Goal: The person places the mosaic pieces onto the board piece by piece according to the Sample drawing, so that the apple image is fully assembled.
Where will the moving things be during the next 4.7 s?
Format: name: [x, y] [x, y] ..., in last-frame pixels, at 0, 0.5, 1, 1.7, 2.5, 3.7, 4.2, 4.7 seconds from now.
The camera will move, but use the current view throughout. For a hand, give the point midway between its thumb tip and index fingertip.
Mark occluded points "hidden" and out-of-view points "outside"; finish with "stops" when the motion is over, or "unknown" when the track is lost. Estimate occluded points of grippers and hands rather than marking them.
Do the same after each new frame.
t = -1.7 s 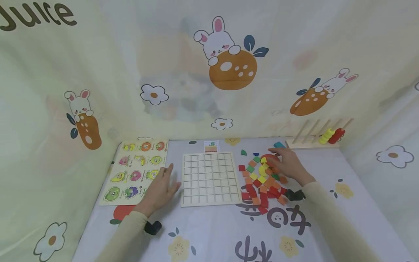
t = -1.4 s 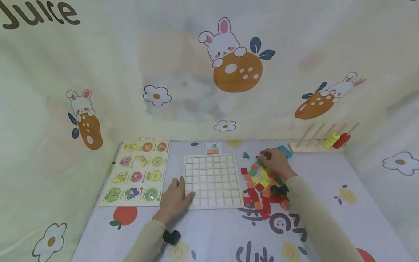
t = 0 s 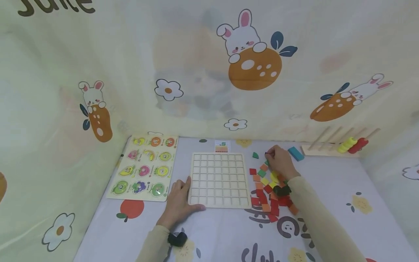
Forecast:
blue quarter-circle mosaic piece: [266, 154] [246, 149] [219, 155] [210, 163] stops
right hand: [271, 154] [252, 148] [225, 156] [217, 163] [217, 164] [258, 156] [258, 154] [258, 150]

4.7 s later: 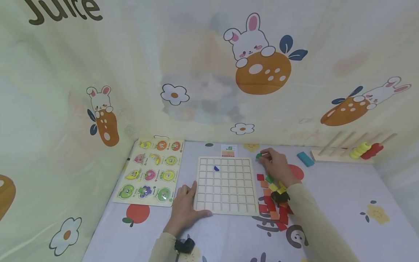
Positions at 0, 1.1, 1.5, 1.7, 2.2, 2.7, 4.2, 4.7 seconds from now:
green quarter-circle mosaic piece: [259, 156] [223, 160] stops
right hand: [265, 155] [231, 157] [230, 158] [230, 159] [230, 159] [232, 159] [279, 164] [281, 167]

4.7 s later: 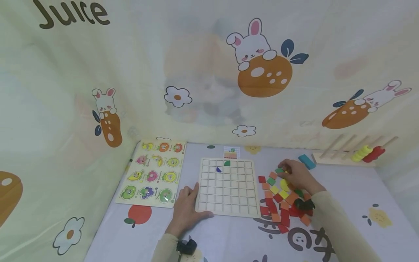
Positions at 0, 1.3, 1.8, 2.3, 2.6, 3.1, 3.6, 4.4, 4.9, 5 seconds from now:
green square mosaic piece: [279, 171] [257, 158] [245, 157] [237, 162] stops
right hand: [282, 170] [263, 156] [252, 157] [243, 160] [241, 161] [240, 161] [241, 162] [270, 165] [298, 187] [301, 190]

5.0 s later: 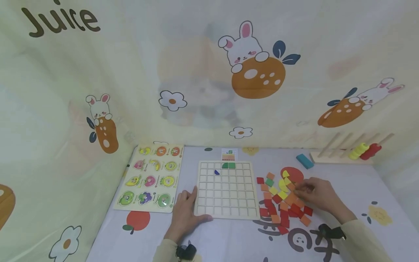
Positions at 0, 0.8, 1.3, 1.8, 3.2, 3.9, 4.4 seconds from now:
green quarter-circle mosaic piece: hidden [300, 193] [298, 185] [288, 176] [236, 172] [232, 171] [232, 172]
right hand: [299, 189] [303, 193] [303, 183] [291, 172] [240, 169] [237, 168] [236, 169]

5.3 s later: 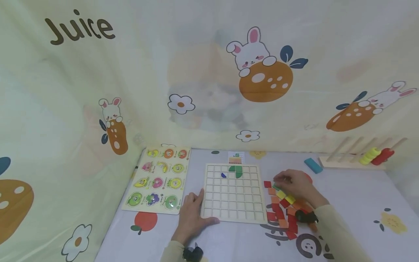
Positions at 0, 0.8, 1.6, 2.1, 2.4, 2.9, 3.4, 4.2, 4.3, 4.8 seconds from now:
green square mosaic piece: [276, 187] [276, 186] [276, 185] [267, 173] [257, 170] [239, 170] [233, 173] stops
right hand: [278, 180] [281, 186] [280, 184] [273, 171] [264, 168] [247, 168] [240, 172] [238, 173] [238, 173] [256, 167]

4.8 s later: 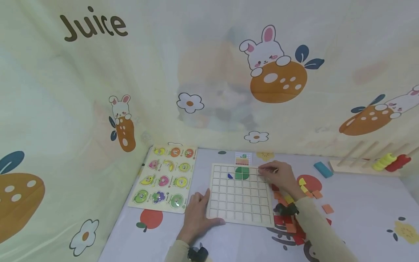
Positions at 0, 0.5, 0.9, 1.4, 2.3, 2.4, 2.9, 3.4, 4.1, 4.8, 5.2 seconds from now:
yellow quarter-circle mosaic piece: [302, 182] [302, 181] [301, 181] [300, 182] [293, 175] [292, 174] [280, 172] [264, 169] [225, 175] [216, 181] [216, 181]
right hand: [264, 169] [287, 176] [298, 178] [304, 182] [297, 171] [295, 171] [283, 168] [269, 168] [232, 173] [222, 179] [222, 179]

